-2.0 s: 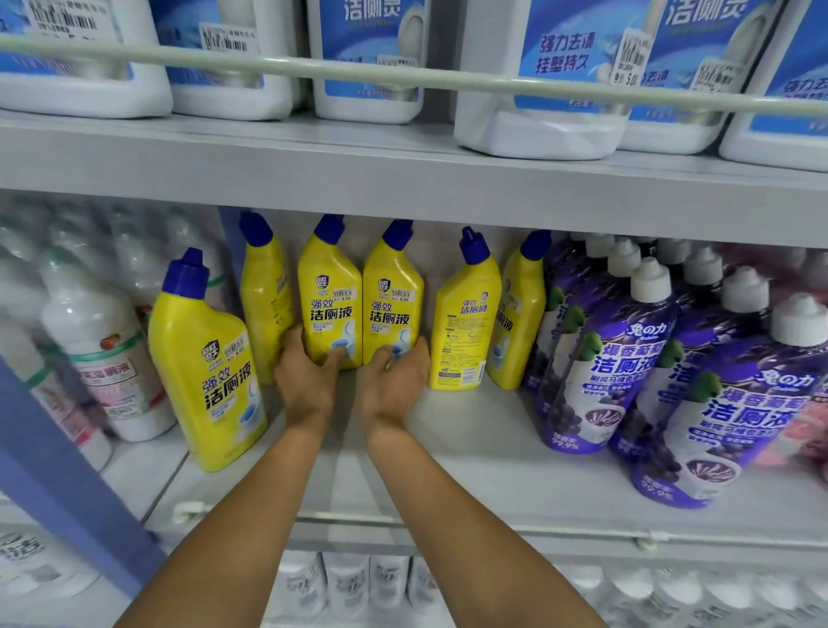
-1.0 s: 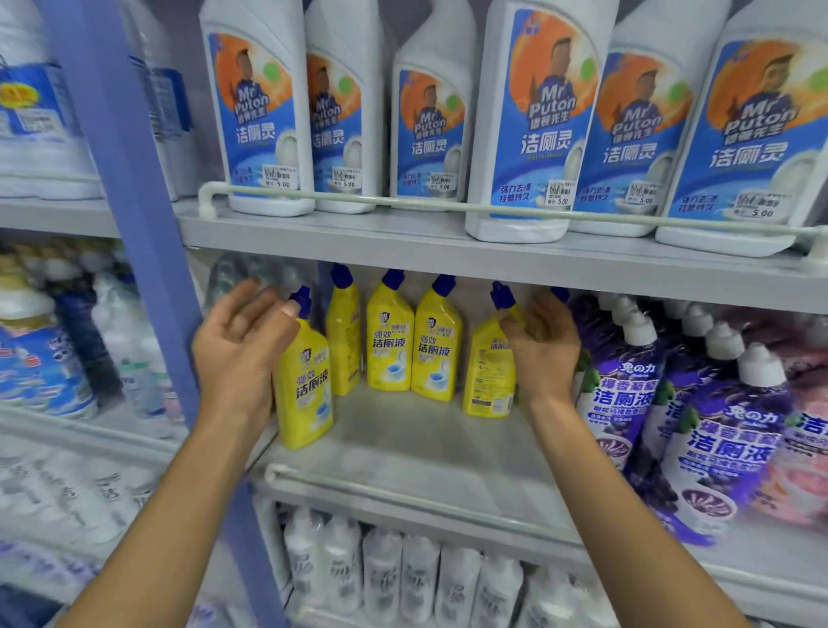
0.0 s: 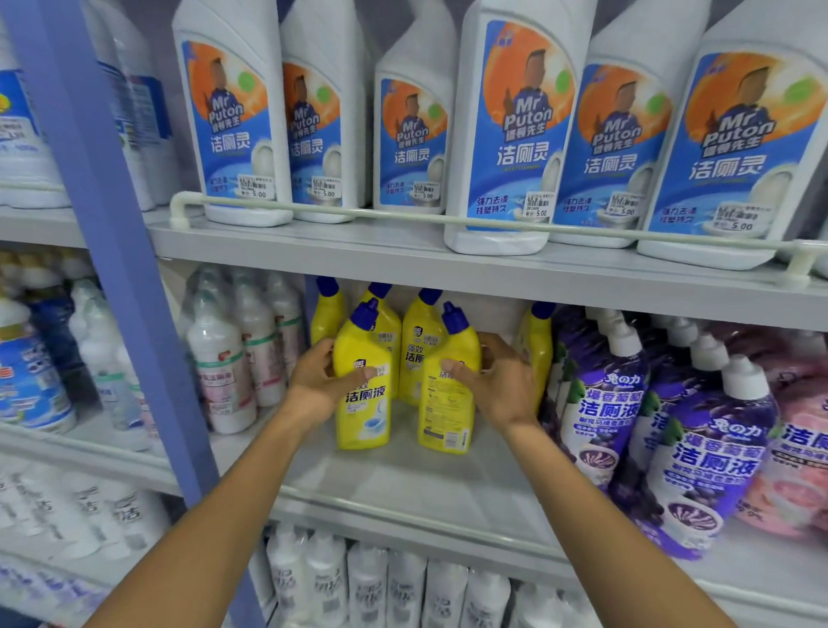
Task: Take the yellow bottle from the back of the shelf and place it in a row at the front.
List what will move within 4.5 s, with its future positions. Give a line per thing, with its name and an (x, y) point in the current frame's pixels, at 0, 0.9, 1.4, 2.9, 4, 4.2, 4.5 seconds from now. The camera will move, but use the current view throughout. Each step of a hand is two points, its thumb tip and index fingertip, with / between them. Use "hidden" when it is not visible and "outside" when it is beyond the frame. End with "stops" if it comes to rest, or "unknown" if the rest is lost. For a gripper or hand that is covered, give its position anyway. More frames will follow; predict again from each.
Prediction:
yellow bottle with blue cap: (362, 385) (364, 378) (349, 377) (358, 355) stops
yellow bottle with blue cap: (449, 387) (419, 381) (403, 386) (404, 358) (392, 355) (386, 352) (386, 352)
left hand: (371, 376)/(353, 355) (377, 377)/(372, 346) (370, 380)/(363, 348) (370, 374)/(361, 369) (370, 375)/(362, 360) (360, 346)/(352, 335) (329, 316)/(328, 310)
right hand: (443, 361)/(467, 344) (402, 381)/(445, 349) (396, 395)/(438, 356) (426, 374)/(439, 359) (427, 371)/(446, 357) (437, 368)/(457, 357) (467, 361)/(484, 353)

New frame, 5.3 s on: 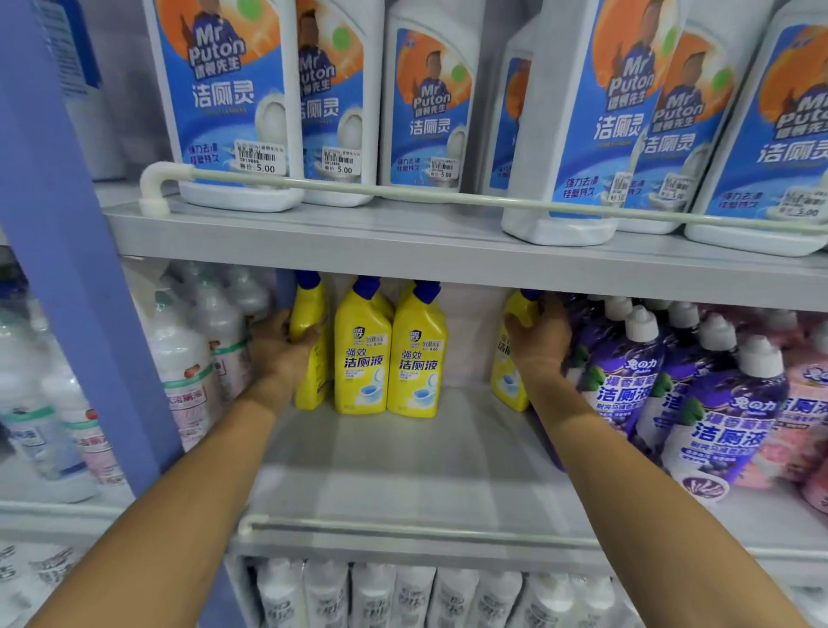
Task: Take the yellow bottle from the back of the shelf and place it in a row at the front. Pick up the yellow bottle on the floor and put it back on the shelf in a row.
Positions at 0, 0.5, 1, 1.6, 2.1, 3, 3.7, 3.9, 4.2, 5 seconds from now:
yellow bottle with blue cap: (309, 344) (312, 360) (312, 391) (332, 398) (342, 401) (363, 371) stops
yellow bottle with blue cap: (516, 352) (503, 375) (485, 404) (441, 402) (438, 399) (423, 373) stops
left hand: (321, 328)/(310, 328) (326, 342)/(316, 339) (321, 372)/(311, 358) (356, 359)/(344, 330) (367, 394)/(342, 348) (378, 396)/(340, 373) (376, 396)/(344, 375) (374, 392)/(344, 378) (375, 386)/(348, 387) outside
right hand: (510, 319)/(533, 305) (501, 345)/(520, 342) (480, 377)/(491, 346) (448, 379)/(454, 357) (451, 395)/(457, 382) (426, 386)/(435, 372) (426, 387)/(435, 371) (430, 389)/(437, 373) (437, 390)/(444, 374) outside/(301, 566)

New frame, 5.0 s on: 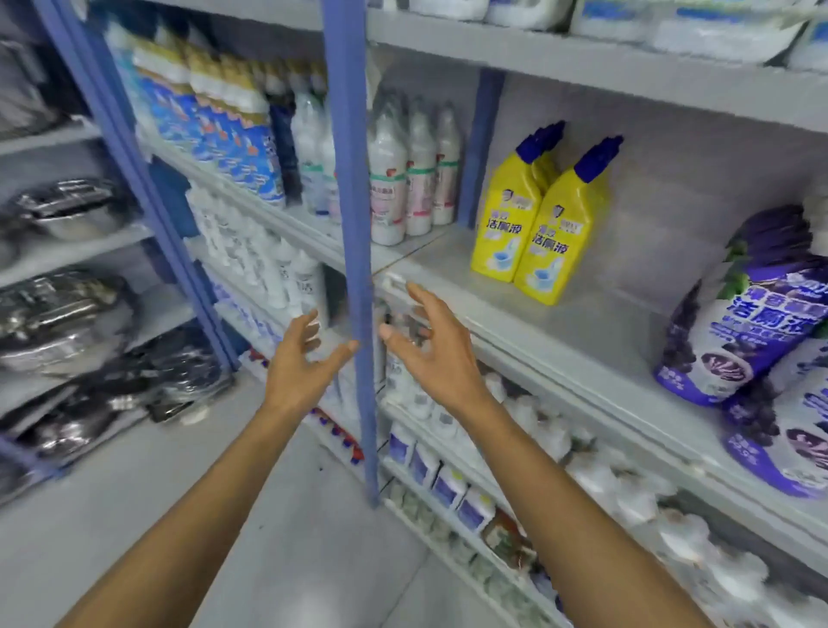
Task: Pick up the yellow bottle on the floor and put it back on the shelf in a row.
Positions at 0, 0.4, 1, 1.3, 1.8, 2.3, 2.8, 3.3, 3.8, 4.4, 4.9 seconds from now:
yellow bottle with blue cap: hidden outside outside outside outside outside (210, 479) (234, 287) (323, 251) (433, 227) (481, 243)
left hand: (341, 350)/(307, 325) (199, 554)/(168, 576) outside outside outside outside (187, 457)/(134, 464) (210, 255)/(137, 250) (307, 236)/(279, 232) (451, 226)/(411, 216) (484, 261)/(476, 224)
right hand: (376, 331)/(397, 293) (274, 502)/(296, 476) outside outside outside (269, 602)/(271, 591) (265, 460)/(270, 450) (300, 294)/(308, 287) (387, 261)/(388, 262) (436, 282)/(467, 236) (472, 282)/(476, 260)

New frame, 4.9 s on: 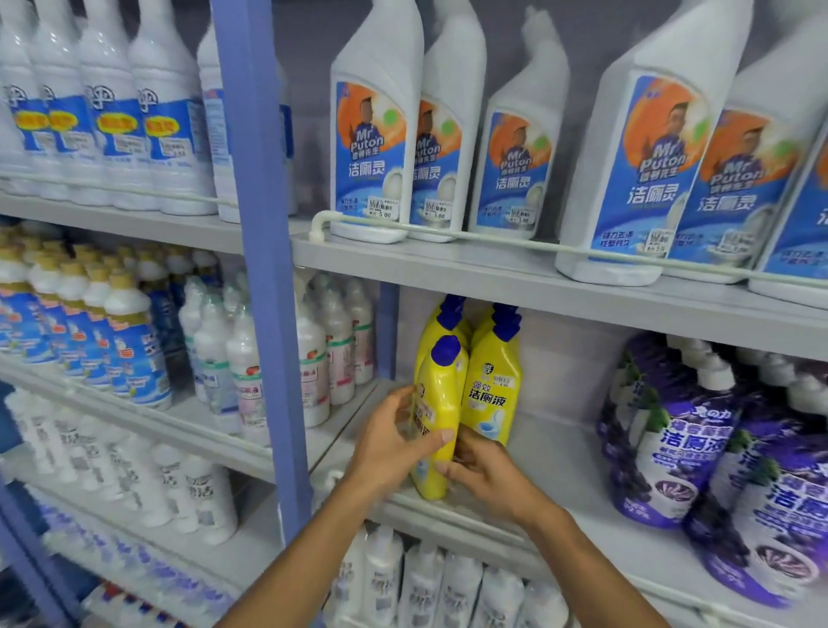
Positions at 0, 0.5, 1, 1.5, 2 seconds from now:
yellow bottle with blue cap: (437, 414) (433, 394) (437, 387) stops
left hand: (449, 438)/(426, 395) (454, 427)/(415, 400) (435, 426)/(417, 393) (435, 427)/(419, 398) (433, 411)/(421, 400)
right hand: (439, 460)/(434, 430) (442, 435)/(454, 424) (441, 423)/(452, 410) (442, 422)/(454, 408) (461, 425)/(476, 408)

